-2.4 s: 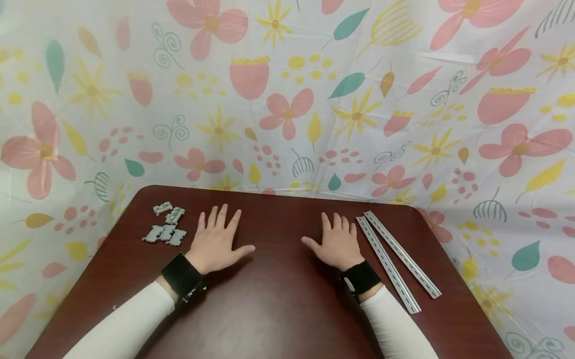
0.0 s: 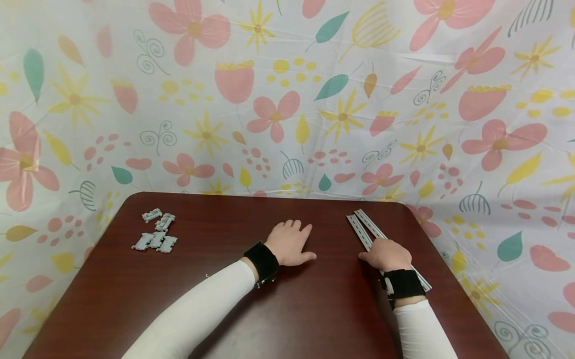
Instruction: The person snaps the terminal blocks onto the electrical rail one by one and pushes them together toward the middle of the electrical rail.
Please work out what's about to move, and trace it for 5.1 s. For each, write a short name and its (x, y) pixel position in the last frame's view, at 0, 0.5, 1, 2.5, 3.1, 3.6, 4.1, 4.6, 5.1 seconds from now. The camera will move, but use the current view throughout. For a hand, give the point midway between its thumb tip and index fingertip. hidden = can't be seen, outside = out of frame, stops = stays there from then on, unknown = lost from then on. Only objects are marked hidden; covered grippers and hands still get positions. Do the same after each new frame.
slotted metal DIN rail: (375, 257) (375, 257) (373, 256) (313, 248) (282, 241) (261, 240) (255, 240) stops
left hand: (322, 241) (322, 241) (323, 241) (301, 240) (275, 242) (252, 242) (242, 243) (240, 245) (233, 244)
right hand: (376, 259) (385, 261) (381, 259) (326, 254) (305, 247) (290, 245) stops

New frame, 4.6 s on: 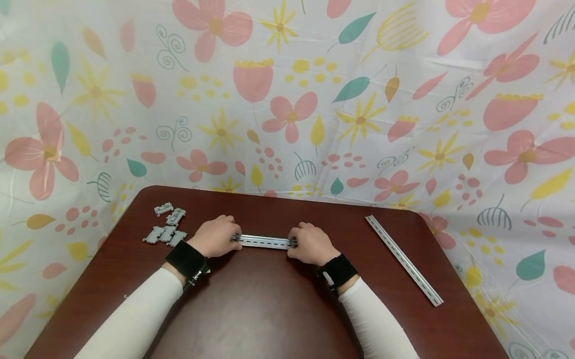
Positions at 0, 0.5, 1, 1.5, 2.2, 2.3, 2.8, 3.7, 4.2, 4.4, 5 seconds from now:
grey terminal block: (153, 235) (153, 235) hidden hidden (156, 235) (155, 235) (154, 233) (170, 219) (188, 221) (193, 221) (215, 220)
left hand: (249, 244) (242, 243) (206, 234) (184, 233) (169, 236) (167, 236) (164, 237) (182, 221) (199, 223) (204, 224) (227, 223)

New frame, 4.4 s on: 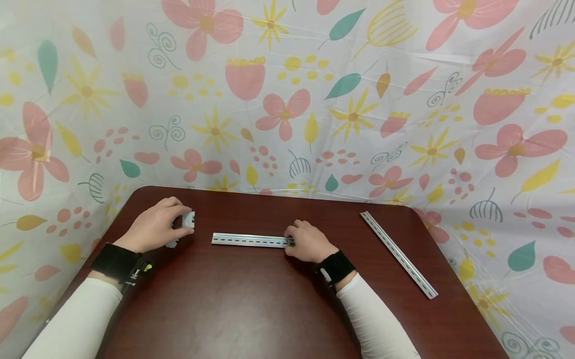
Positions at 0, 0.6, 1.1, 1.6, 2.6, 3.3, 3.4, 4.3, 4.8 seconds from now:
grey terminal block: (188, 220) (209, 219) (226, 218) (240, 220) (254, 231) (256, 230) (258, 229) (267, 221) (272, 221)
left hand: (199, 223) (222, 222) (237, 221) (253, 223) (265, 232) (265, 230) (264, 229) (246, 237) (239, 243)
right hand: (295, 245) (295, 245) (292, 243) (275, 231) (264, 234) (268, 235) (269, 234) (278, 228) (283, 227)

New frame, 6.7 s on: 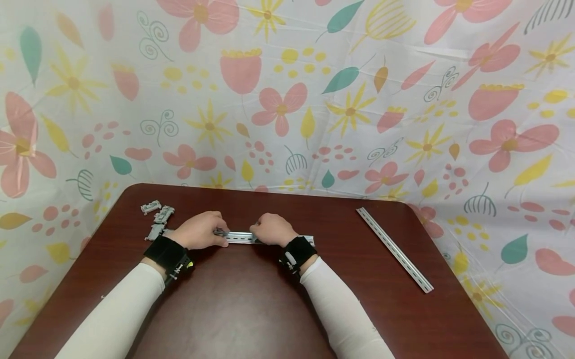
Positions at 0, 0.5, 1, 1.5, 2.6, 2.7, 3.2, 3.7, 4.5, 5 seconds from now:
left hand: (237, 240) (237, 241) (237, 241) (238, 240) (237, 240) (236, 240) (226, 234) (201, 221) (174, 231) (171, 233)
right hand: (267, 232) (266, 236) (263, 240) stops

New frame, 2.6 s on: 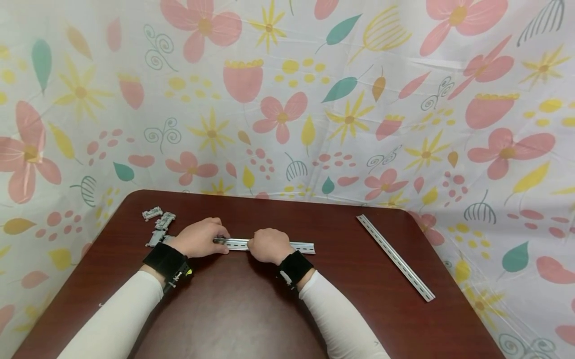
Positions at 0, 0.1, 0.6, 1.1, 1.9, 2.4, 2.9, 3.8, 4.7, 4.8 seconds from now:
left hand: (237, 246) (237, 246) (227, 240) (202, 227) (175, 236) (172, 238) (171, 240) (168, 244) stops

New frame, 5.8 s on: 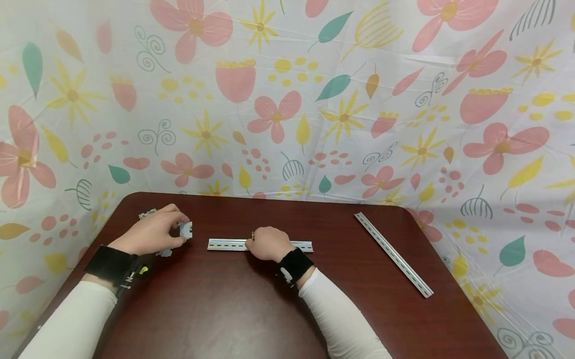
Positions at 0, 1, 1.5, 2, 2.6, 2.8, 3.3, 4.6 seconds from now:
grey terminal block: (186, 230) (220, 222) (231, 224) (237, 225) (241, 228) (242, 229) (243, 229) (253, 224)
left hand: (196, 232) (230, 225) (240, 226) (246, 229) (249, 231) (251, 232) (251, 232) (243, 247)
right hand: (263, 247) (261, 235) (254, 231) (252, 235) (252, 237) (252, 237) (254, 236) (265, 230)

